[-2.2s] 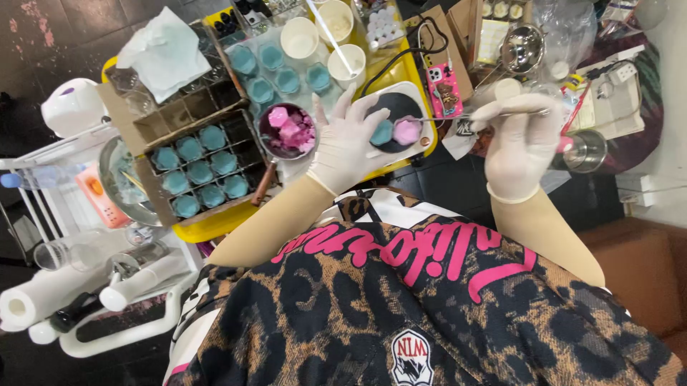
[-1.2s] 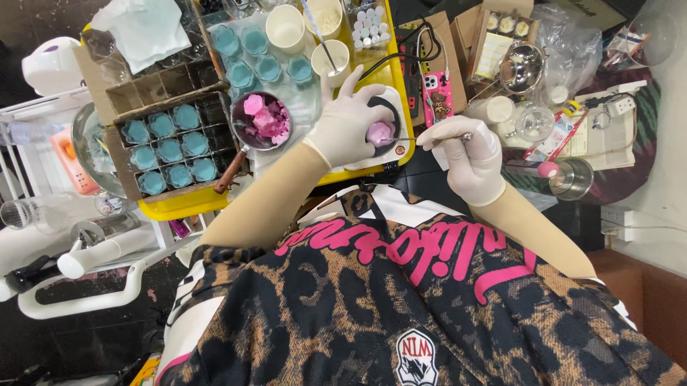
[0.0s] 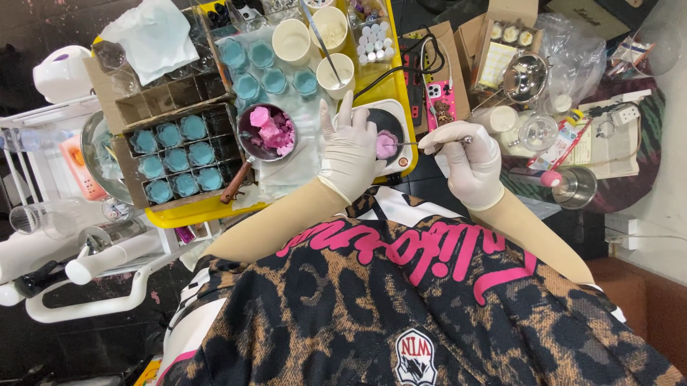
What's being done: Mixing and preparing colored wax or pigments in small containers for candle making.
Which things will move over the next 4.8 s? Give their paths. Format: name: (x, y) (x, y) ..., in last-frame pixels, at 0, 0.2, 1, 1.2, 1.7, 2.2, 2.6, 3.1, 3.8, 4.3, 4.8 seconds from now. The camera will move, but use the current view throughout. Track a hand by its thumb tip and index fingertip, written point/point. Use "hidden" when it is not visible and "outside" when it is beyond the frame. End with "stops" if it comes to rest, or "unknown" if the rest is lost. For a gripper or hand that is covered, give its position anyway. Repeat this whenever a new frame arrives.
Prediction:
thin metal stirring rod: (427, 143) (428, 142) (439, 140) (441, 141) (409, 162) (358, 165) (282, 156) (252, 146) (266, 148) (269, 149) (291, 138)
small glass with pink wax: (385, 145) (386, 144) (389, 141) (394, 135) (356, 155) (277, 186) (212, 173) (191, 159) (195, 158) (178, 158) (174, 148)
left hand: (382, 161)/(366, 131) (375, 154)/(372, 131) (385, 153)/(374, 127) (392, 152)/(384, 122) (373, 155)/(356, 126) (333, 165)/(313, 137) (271, 159)/(248, 139) (264, 154)/(244, 132) (267, 162)/(250, 136) (262, 158)/(245, 138) (267, 149)/(251, 128)
right hand: (446, 140)/(443, 137) (449, 139)/(444, 136) (464, 139)/(462, 134) (469, 142)/(470, 137) (420, 165)/(419, 169) (373, 165)/(371, 171) (297, 153)/(286, 155) (264, 147)/(255, 147) (279, 146)/(271, 146) (286, 147)/(276, 145) (312, 134)/(305, 133)

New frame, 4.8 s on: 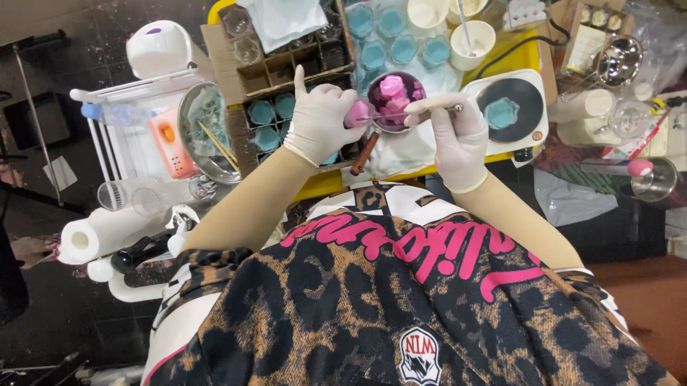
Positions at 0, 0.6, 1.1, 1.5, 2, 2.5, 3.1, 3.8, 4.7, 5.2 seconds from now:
thin metal stirring rod: (410, 113) (415, 105) (403, 109) (421, 111) (436, 109) (434, 115) (437, 119) (457, 89) (455, 95) (452, 106)
small glass with pink wax: (359, 114) (357, 106) (359, 107) (368, 102) hidden hidden hidden hidden hidden (273, 61)
left hand: (366, 127)/(352, 104) (355, 123)/(348, 99) (355, 114)/(346, 98) (355, 116)/(346, 102) (361, 98)/(355, 97) (357, 100)/(356, 94) (343, 108)/(351, 93) (368, 85)/(365, 88) (371, 79)/(370, 90) (292, 72)/(273, 58)
right hand: (435, 108)/(426, 107) (440, 104)/(434, 98) (428, 110)/(424, 104) (450, 111)/(448, 104) (465, 109)/(461, 104) (459, 117)/(457, 114) (460, 124)/(457, 123) (498, 83)/(487, 83) (504, 83)/(494, 82) (494, 97)/(488, 95)

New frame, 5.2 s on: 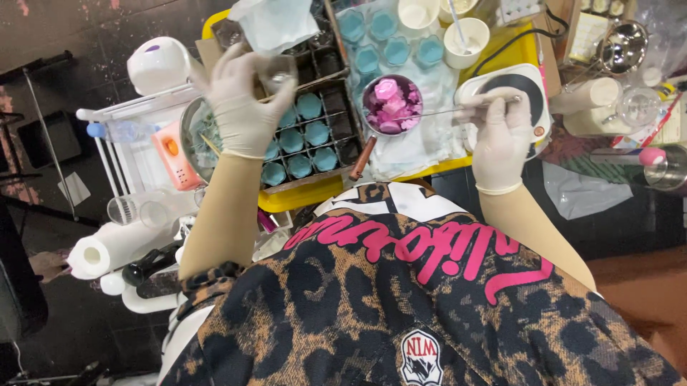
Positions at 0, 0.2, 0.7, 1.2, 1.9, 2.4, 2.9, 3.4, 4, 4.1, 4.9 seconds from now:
thin metal stirring rod: (456, 109) (466, 103) (460, 108) (459, 110) (459, 110) (480, 100) (477, 96) (470, 98) stops
small glass with pink wax: (277, 75) (231, 73) (256, 83) (258, 86) hidden hidden hidden hidden hidden hidden hidden
crumpled white paper towel: (276, 23) (276, 23) (276, 23) (276, 23) (276, 23) (297, 17) (245, 51) (250, 100) (244, 107) stops
small empty clear glass: hidden hidden hidden hidden hidden hidden (328, 43) (328, 43) (328, 43) (328, 43) (314, 39)
left hand: (295, 85)/(277, 73) (250, 79)/(220, 66) (271, 89)/(243, 78) (265, 91)/(240, 80) (317, 82)/(301, 71) (286, 13)/outside (229, 52)/(221, 49) (252, 105)/(229, 106) (299, 59)/(283, 46) (325, 52)/(307, 34) (341, 47)/(310, 33)
right hand: (498, 99)/(492, 97) (513, 96)/(503, 91) (508, 103)/(497, 103) (498, 108)/(491, 102) (492, 114)/(485, 108) (529, 96)/(519, 95) (527, 90)/(518, 88) (520, 89)/(507, 87) stops

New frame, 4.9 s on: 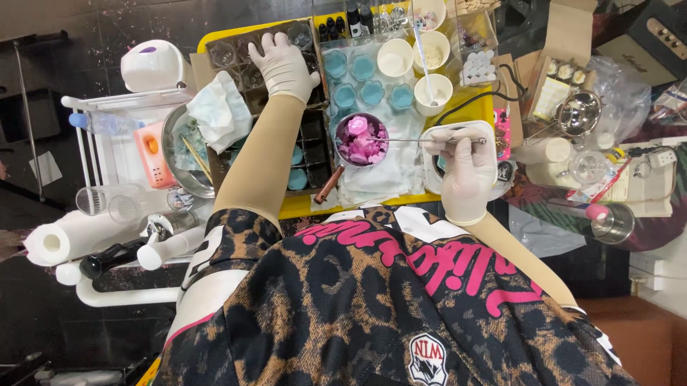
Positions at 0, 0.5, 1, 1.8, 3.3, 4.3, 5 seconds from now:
thin metal stirring rod: (425, 140) (424, 139) (412, 142) (413, 141) (523, 147) stops
small glass with blue wax: (400, 98) (400, 98) (400, 98) (400, 98) (400, 98) (400, 98) (385, 107)
crumpled white paper towel: (219, 112) (219, 112) (219, 112) (198, 100) (209, 117) stops
small empty clear glass: (291, 63) (283, 59) (255, 101) (249, 107) stops
left hand: (318, 74)/(290, 56) (295, 69)/(258, 47) (268, 112)/(238, 94) (248, 101)/(238, 98) (446, 158)/(445, 127) (387, 108)/(362, 89) (378, 121)/(354, 96)
right hand: (464, 139)/(457, 137) (465, 136)/(455, 134) (449, 139)/(441, 136) (450, 140)/(442, 138) (566, 150)/(561, 145) stops

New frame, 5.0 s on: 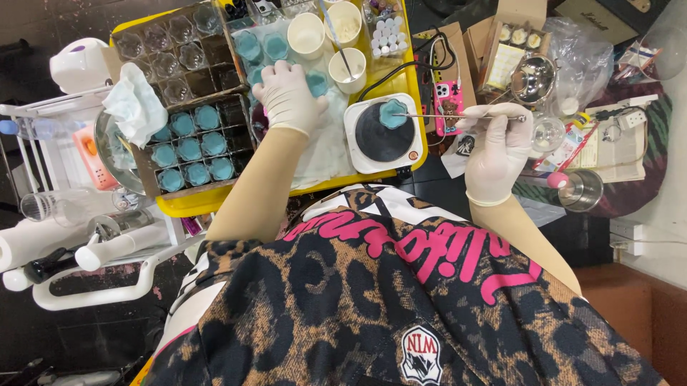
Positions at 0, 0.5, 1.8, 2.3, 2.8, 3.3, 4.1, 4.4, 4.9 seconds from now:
small glass with blue wax: (316, 84) (327, 120) (327, 124) (327, 124) (327, 124) (327, 124) (327, 124) (339, 125) (373, 147)
left hand: (325, 102)/(297, 77) (317, 135)/(322, 113) (333, 140)/(316, 108) (250, 148)/(256, 120) (261, 154)/(262, 127) (247, 129)/(230, 95) (335, 131)/(315, 107) (350, 142)/(322, 121) (383, 170)/(362, 138)

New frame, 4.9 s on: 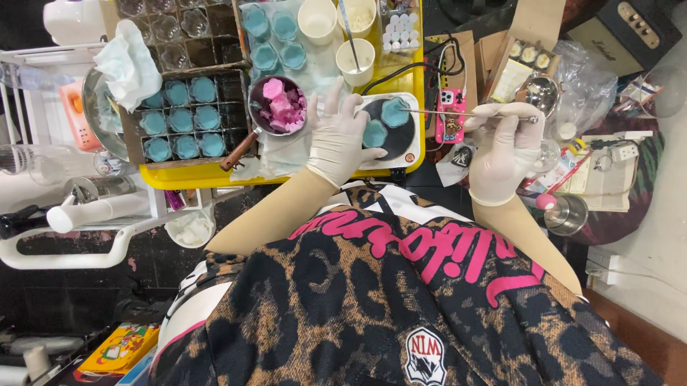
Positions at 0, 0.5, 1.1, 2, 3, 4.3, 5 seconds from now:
thin metal stirring rod: (469, 115) (467, 111) (472, 112) (482, 107) (485, 117) (487, 115) (410, 123)
small glass with blue wax: (395, 112) (395, 112) (395, 112) (395, 112) (395, 112) (411, 97) (360, 102)
small glass with blue wax: (374, 133) (411, 143) stops
small glass with blue wax: (294, 56) (294, 56) (305, 49) hidden (385, 132) stops
left hand: (380, 159)/(363, 124) (310, 69)/(277, 51) (315, 67)/(282, 45) (390, 160)/(392, 134) (376, 92)/(409, 83) (387, 114)/(412, 88) (361, 129)/(366, 91)
right hand: (511, 115)/(505, 112) (512, 115)/(506, 113) (514, 117)/(509, 112) (534, 108)/(528, 101) (540, 120)/(527, 116) (538, 122)/(531, 115) (436, 133)/(432, 135)

